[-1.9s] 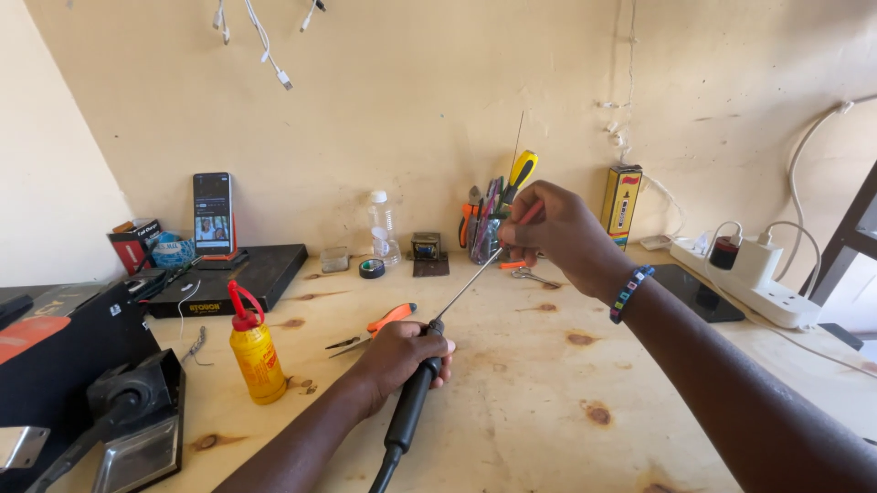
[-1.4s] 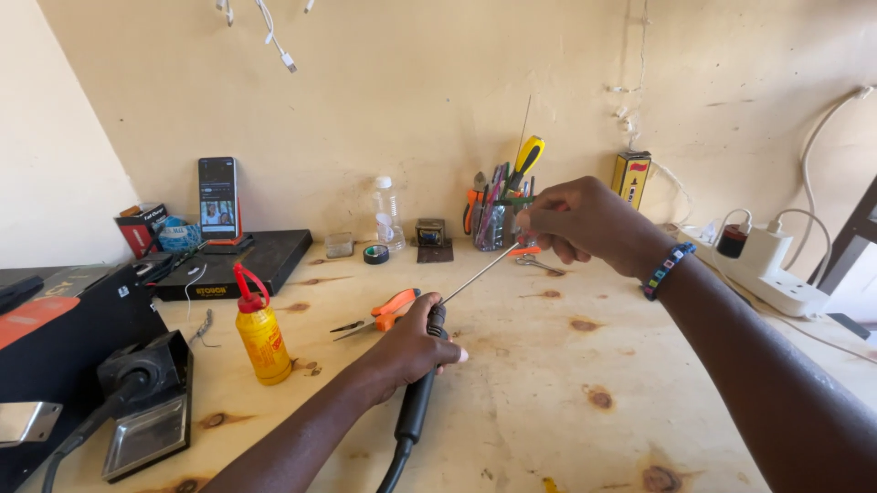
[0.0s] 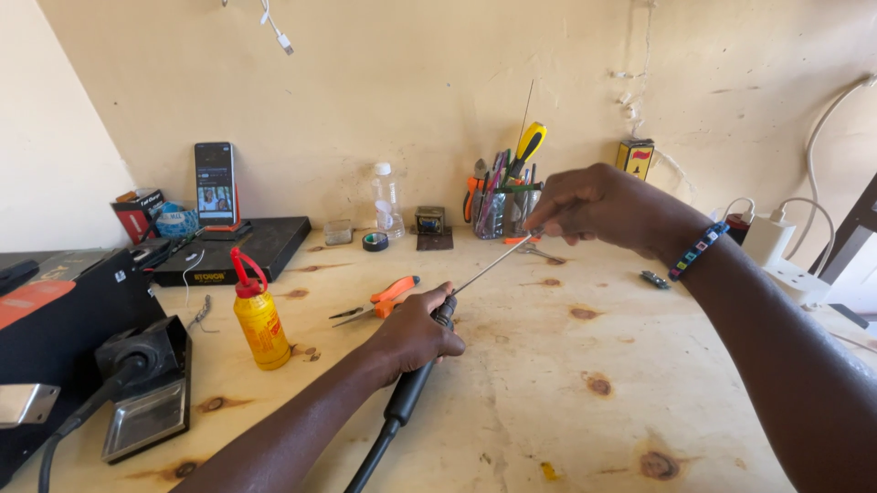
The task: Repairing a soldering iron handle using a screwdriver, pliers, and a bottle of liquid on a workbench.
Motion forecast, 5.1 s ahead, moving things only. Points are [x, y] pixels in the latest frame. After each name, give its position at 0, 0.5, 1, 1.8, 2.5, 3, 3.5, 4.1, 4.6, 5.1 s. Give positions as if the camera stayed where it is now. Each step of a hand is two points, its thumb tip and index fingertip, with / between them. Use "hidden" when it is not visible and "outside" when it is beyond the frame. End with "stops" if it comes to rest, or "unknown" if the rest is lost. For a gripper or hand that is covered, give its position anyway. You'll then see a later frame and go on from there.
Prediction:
black soldering iron: [415, 367] [411, 369] [403, 367] [399, 368] [401, 369] [398, 374] [399, 377] [413, 370] stops
red-handled screwdriver: [525, 240] [531, 246] [528, 255] [536, 302] [550, 322] [545, 339] [537, 321] [567, 307] [575, 316] [575, 316]
left hand: [452, 350]/[447, 289] [459, 313]/[434, 298] [455, 330]/[443, 312] [449, 339]/[446, 320] [453, 339]/[452, 328] [451, 343]/[451, 332] [453, 339]/[448, 333] [463, 334]/[443, 308] [459, 332]/[443, 298] [456, 327]/[442, 296]
right hand: [550, 228]/[528, 225] [555, 237]/[531, 227] [543, 250]/[524, 245] [551, 309]/[532, 306] [561, 329]/[558, 347] [556, 351]/[570, 354] [574, 324]/[556, 326] [573, 313]/[587, 320] [539, 274]/[555, 284] [519, 205]/[512, 217]

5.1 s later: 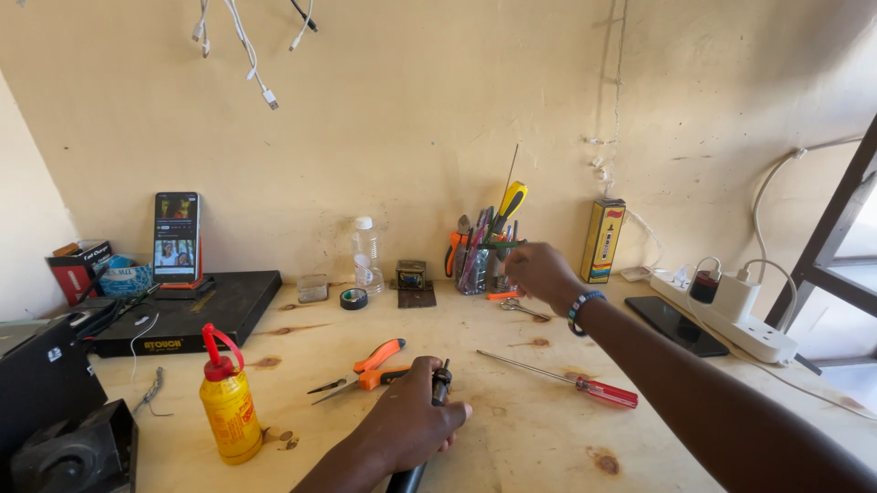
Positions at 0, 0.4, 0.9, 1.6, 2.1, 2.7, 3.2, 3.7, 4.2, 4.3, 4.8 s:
black soldering iron: [418, 449] [418, 451] [414, 450] [448, 430] [472, 416] [465, 402] [464, 385] [466, 391] [458, 398] [459, 402] [475, 398]
orange hacksaw blade: [508, 183] [506, 199] [541, 127] [548, 422] [561, 408] [553, 383] [533, 369] [508, 362] [509, 350] [509, 353] [509, 362]
left hand: [465, 407]/[444, 368] [462, 412]/[437, 368] [462, 401]/[448, 383] [472, 351]/[474, 365] [491, 339]/[500, 359] [475, 333]/[486, 352] [474, 337]/[480, 355] [473, 355]/[481, 363] [465, 386]/[461, 348] [463, 385]/[459, 349] [466, 339]/[484, 363]
right hand: [513, 266]/[506, 278] [500, 204]/[499, 207] [542, 111]/[556, 124] [511, 369]/[503, 379] [519, 359]/[521, 375] [524, 348]/[513, 360] [525, 371]/[513, 376] [508, 375]/[491, 359] [509, 366]/[488, 349] [508, 369]/[485, 347] [503, 371]/[480, 340]

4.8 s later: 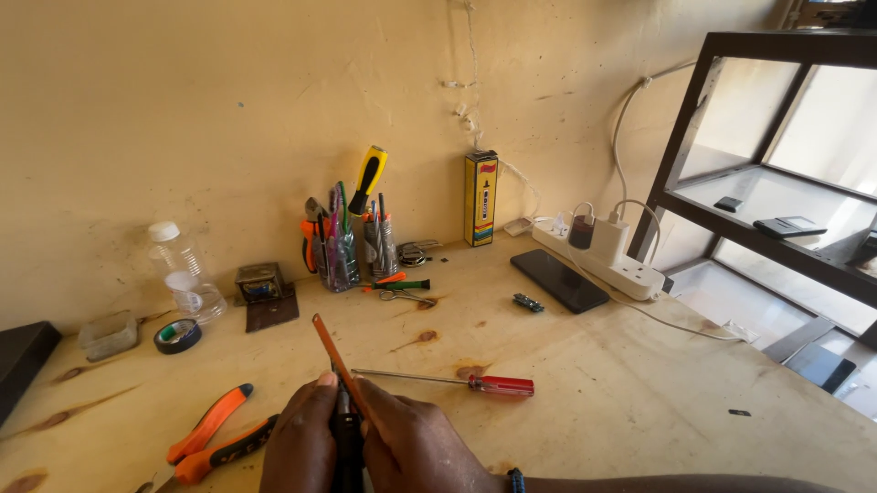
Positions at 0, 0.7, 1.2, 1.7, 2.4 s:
black soldering iron: [347, 445] [353, 451] [352, 459] [341, 463] outside
orange hacksaw blade: [367, 415] [375, 427] [371, 427] [389, 423] [446, 434]
left hand: [323, 371]/[356, 390] [326, 375]/[350, 396] [325, 373]/[342, 408] [333, 368]/[364, 399] outside/[349, 445]
right hand: [365, 424]/[329, 385] [363, 427]/[330, 387] [365, 427]/[329, 400] [376, 412]/[351, 413] [426, 419]/[401, 414]

